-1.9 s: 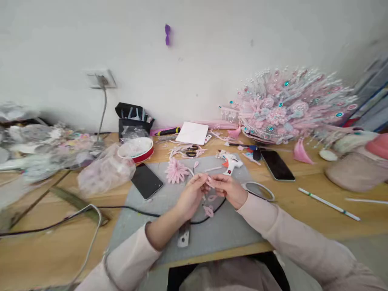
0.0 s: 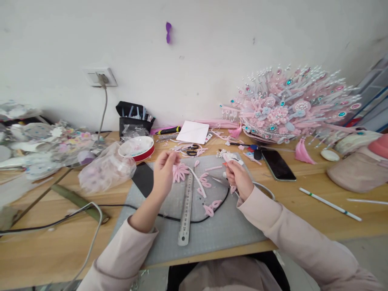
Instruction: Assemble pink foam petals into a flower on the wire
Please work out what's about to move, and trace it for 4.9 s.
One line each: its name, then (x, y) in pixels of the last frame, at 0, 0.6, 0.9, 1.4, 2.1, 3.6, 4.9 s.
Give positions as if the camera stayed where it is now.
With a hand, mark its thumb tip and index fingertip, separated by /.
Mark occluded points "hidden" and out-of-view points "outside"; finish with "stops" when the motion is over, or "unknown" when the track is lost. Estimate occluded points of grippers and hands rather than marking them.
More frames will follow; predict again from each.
pink petal flower: (179, 171) (179, 171) (174, 149) (203, 175) (210, 185) (210, 181) (211, 181)
white pipe cleaner: (196, 178) (196, 178) (187, 175) (184, 173) stops
pink looped petal: (226, 165) (223, 161) (220, 162) (222, 168) (215, 171) hidden hidden
left hand: (175, 153)/(177, 160) (178, 167)/(180, 164) (163, 149)/(160, 147) (198, 168)/(201, 168) (197, 170)/(201, 170) (210, 180)/(206, 173) (209, 178)/(205, 174)
right hand: (225, 161)/(229, 169) (220, 167)/(221, 168) (218, 168)/(221, 169) (218, 175)/(221, 174) (210, 182)/(214, 182) (213, 179)/(214, 181) (209, 180)/(218, 166)

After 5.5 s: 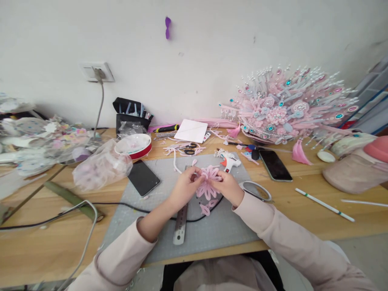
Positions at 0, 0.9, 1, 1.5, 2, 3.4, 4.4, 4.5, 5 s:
pink petal flower: (208, 182) (207, 180) (207, 180) (209, 183) (208, 180) (200, 173) (207, 181) stops
left hand: (206, 176)/(202, 178) (206, 176)/(201, 178) (206, 176)/(201, 178) (207, 180)/(203, 173) (210, 178)/(208, 176) (203, 170)/(200, 169) (207, 177)/(205, 177) stops
right hand: (205, 180)/(206, 177) (209, 181)/(206, 178) (208, 181)/(205, 176) (206, 182)/(207, 176) (206, 179)/(210, 173) (220, 166)/(220, 167) (214, 173)/(210, 175) (214, 173)/(210, 175) (211, 174)/(208, 175)

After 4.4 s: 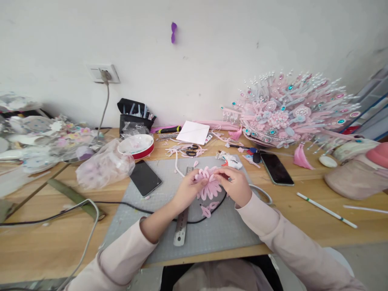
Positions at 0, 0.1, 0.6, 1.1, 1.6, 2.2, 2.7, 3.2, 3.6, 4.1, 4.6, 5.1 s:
pink petal flower: (209, 183) (209, 183) (207, 183) (193, 166) (192, 165) (194, 166) (194, 166) (195, 168) (199, 173) (199, 173) (183, 157) (185, 158)
pink looped petal: hidden hidden hidden hidden hidden hidden hidden (216, 161) (206, 163) (203, 165) hidden hidden
left hand: (208, 179)/(206, 179) (209, 180)/(207, 180) (213, 180)/(209, 179) (195, 164)/(194, 161) (192, 162)/(191, 158) (195, 164)/(193, 160) (195, 165)/(193, 161) (197, 166)/(195, 162) (202, 171)/(199, 171) (202, 172)/(199, 172) (185, 157)/(182, 154) (186, 158)/(184, 155)
right hand: (215, 175)/(211, 176) (215, 175)/(211, 177) (212, 176)/(210, 177) (215, 170)/(212, 169) (202, 181)/(201, 179) (202, 179)/(200, 178) (198, 177)/(193, 176) (218, 157)/(218, 157) (206, 167)/(202, 170) (207, 170)/(199, 171) (206, 171)/(204, 171) (199, 180)/(201, 183)

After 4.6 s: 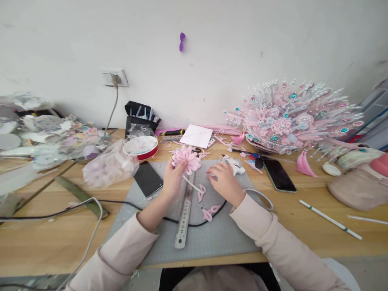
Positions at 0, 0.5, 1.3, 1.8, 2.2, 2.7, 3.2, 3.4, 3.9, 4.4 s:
pink petal flower: (186, 160) (188, 161) (201, 173) (195, 167) (180, 156) (186, 160) (191, 163) (192, 163) (199, 170) (205, 181)
white pipe cleaner: (187, 181) (187, 181) (187, 181) (187, 181) (187, 181) (184, 191) (184, 193) (184, 192) (189, 186) (172, 176)
pink looped petal: (202, 188) (202, 183) (208, 172) hidden hidden hidden hidden hidden hidden hidden
pink looped petal: (200, 196) (200, 196) (200, 196) (200, 196) (200, 196) (200, 201) (204, 199) (205, 196) (212, 187) (215, 172)
left hand: (188, 160)/(186, 156) (190, 161)/(187, 158) (204, 173)/(201, 173) (196, 166)/(194, 163) (183, 156)/(181, 153) (188, 159)/(185, 156) (193, 162)/(193, 158) (195, 163)/(193, 157) (201, 168)/(200, 165) (209, 180)/(207, 175)
right hand: (208, 174)/(206, 175) (202, 183)/(203, 186) (207, 177)/(206, 182) (219, 164)/(215, 164) (198, 199)/(199, 196) (199, 208)/(196, 198) (201, 204)/(201, 203) (204, 199)/(201, 199) (209, 189)/(209, 192) (214, 172)/(220, 181)

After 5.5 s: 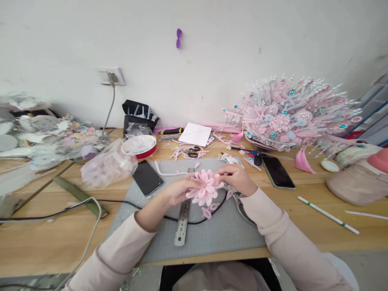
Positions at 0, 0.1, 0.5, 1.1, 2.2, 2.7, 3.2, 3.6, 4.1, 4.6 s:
pink petal flower: (205, 187) (205, 187) (202, 176) (203, 178) (202, 174) (207, 193) (209, 190) (207, 196) (202, 184) (201, 184)
left hand: (207, 187)/(211, 182) (208, 187)/(211, 183) (205, 177)/(206, 171) (208, 176)/(208, 172) (204, 172)/(204, 169) (211, 192)/(214, 187) (213, 189)/(213, 187) (208, 192)/(206, 191) (206, 183)/(204, 175) (206, 182)/(203, 177)
right hand: (212, 178)/(213, 179) (212, 177)/(214, 181) (215, 172)/(210, 171) (211, 174)/(211, 176) (208, 176)/(215, 184) (211, 177)/(208, 179) (208, 177)/(208, 179) (206, 182)/(205, 187) (203, 182)/(211, 184) (201, 181)/(210, 188)

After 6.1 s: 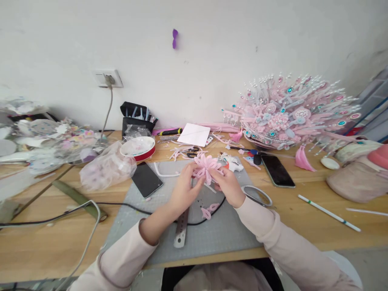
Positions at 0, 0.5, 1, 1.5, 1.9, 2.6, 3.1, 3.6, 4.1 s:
pink petal flower: (206, 168) (206, 169) (206, 170) (204, 174) (202, 174) (203, 177) (205, 180) (205, 180) (203, 177)
right hand: (208, 169)/(214, 177) (208, 170)/(212, 177) (207, 170)/(211, 178) (203, 175)/(208, 183) (201, 177)/(207, 186) (218, 165)/(214, 164) (210, 171)/(208, 173) (210, 173)/(204, 171) (212, 171)/(209, 171)

